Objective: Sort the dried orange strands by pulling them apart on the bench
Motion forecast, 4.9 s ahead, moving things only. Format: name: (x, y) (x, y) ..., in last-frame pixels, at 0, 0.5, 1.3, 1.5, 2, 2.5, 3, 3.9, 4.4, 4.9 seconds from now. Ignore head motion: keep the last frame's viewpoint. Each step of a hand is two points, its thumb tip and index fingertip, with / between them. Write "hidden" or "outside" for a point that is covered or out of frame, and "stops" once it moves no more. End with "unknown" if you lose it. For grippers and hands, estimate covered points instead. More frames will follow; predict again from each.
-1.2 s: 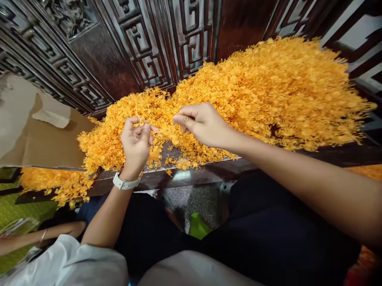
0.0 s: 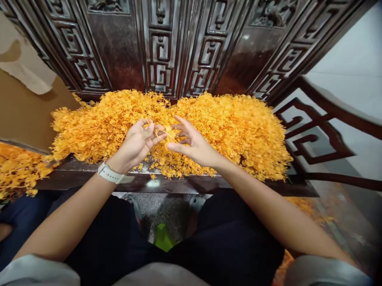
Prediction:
small bunch of orange strands: (158, 131) (175, 140) (163, 129) (177, 128) (187, 131) (180, 130) (152, 138) (174, 137) (158, 133) (177, 136)
small orange tuft: hidden hidden hidden hidden hidden hidden hidden (188, 137) (225, 118) hidden
left hand: (157, 124)/(151, 124) (180, 146)/(170, 150) (165, 122)/(165, 131) (178, 131)/(173, 142) (189, 136)/(181, 146) (183, 136)/(172, 145) (161, 140)/(156, 147) (181, 141)/(170, 138) (171, 139)/(163, 130) (173, 128)/(173, 131)
right hand: (168, 148)/(169, 119) (183, 133)/(187, 135) (204, 112)/(204, 107) (180, 130)/(175, 127) (192, 107)/(192, 123) (187, 103)/(190, 119) (249, 97)/(249, 105) (180, 129)/(194, 138) (221, 112)/(224, 121) (185, 137)/(199, 140)

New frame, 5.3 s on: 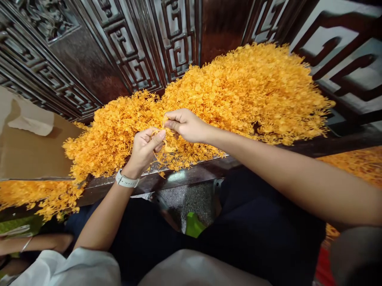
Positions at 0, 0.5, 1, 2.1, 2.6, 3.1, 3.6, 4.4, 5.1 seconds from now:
small bunch of orange strands: (166, 139) (146, 175) (138, 145) (127, 140) (161, 161) (178, 171) (166, 136) (117, 114) (120, 113)
left hand: (167, 133)/(161, 141) (147, 152)/(145, 161) (148, 135)/(145, 137) (134, 122)/(127, 127) (166, 143)/(158, 145) (185, 120)/(190, 145) (160, 119)/(181, 110) (133, 108)/(131, 102) (123, 103)/(133, 96)
right hand: (161, 124)/(175, 130) (193, 65)/(200, 81) (173, 112)/(174, 116) (173, 139)/(158, 130) (161, 159)/(173, 149) outside outside/(338, 162) (194, 160)/(189, 158) (194, 148)/(186, 128)

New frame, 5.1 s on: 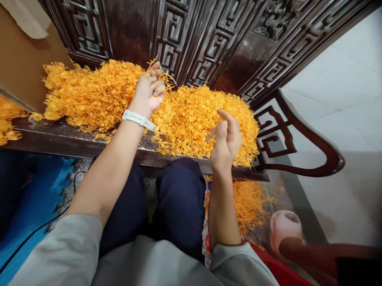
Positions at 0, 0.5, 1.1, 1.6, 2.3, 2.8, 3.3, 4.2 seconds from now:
small bunch of orange strands: (160, 75) (168, 86) (155, 80) (184, 71) (195, 111) (200, 112) (182, 100) (175, 113)
left hand: (173, 70)/(178, 71) (169, 73)/(178, 71) (176, 68)/(180, 82) (196, 71)/(190, 88) (209, 120)/(187, 119) (205, 117)/(189, 117) (194, 101)/(180, 107) (192, 99)/(185, 107)
right hand: (220, 126)/(214, 115) (205, 106)/(205, 105) (187, 112)/(184, 130) (211, 121)/(196, 127) (222, 135)/(212, 147) (247, 140)/(230, 140) (237, 110)/(244, 100) (188, 120)/(191, 133)

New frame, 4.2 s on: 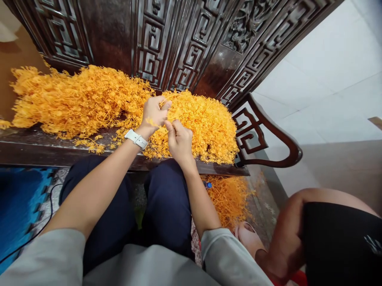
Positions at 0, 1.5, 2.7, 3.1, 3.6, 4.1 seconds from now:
small bunch of orange strands: (159, 117) (182, 133) (183, 124) (182, 125) (182, 126) (176, 121)
left hand: (173, 103)/(167, 111) (196, 134)/(181, 131) (202, 132)/(180, 127) (200, 128)/(178, 126) (199, 141)/(179, 132) (190, 123)/(172, 121)
right hand: (169, 122)/(174, 135) (207, 114)/(207, 119) (199, 119)/(206, 116) (200, 122)/(192, 122) (207, 117)/(205, 122) (198, 124)/(189, 127)

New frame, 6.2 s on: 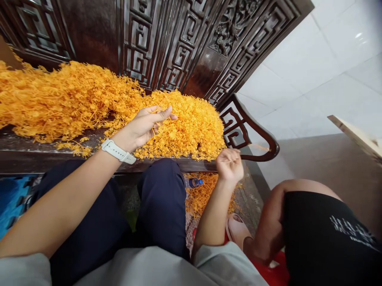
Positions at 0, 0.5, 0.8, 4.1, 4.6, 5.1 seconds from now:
small bunch of orange strands: (158, 121) (172, 131) (148, 117) hidden hidden (159, 125)
thin orange stem: hidden (181, 139) (171, 191) hidden hidden hidden
left hand: (176, 109)/(166, 116) (185, 121)/(175, 124) (155, 112)/(149, 102) unknown
right hand: (238, 148)/(239, 155) (180, 141)/(178, 146) (177, 183)/(174, 185) unknown

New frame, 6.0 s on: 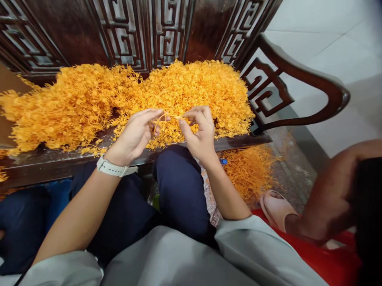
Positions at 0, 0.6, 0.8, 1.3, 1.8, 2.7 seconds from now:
small bunch of orange strands: (162, 120) (140, 133) (116, 119) (124, 122) (116, 102) hidden
left hand: (166, 110)/(162, 114) (133, 90)/(138, 101) (101, 87)/(106, 90) (113, 87)/(123, 94) (104, 82)/(112, 81) (125, 91)/(124, 90)
right hand: (182, 121)/(182, 121) (235, 115)/(232, 124) (251, 114)/(249, 119) (175, 128)/(170, 124) (176, 133)/(177, 137) (212, 128)/(201, 142)

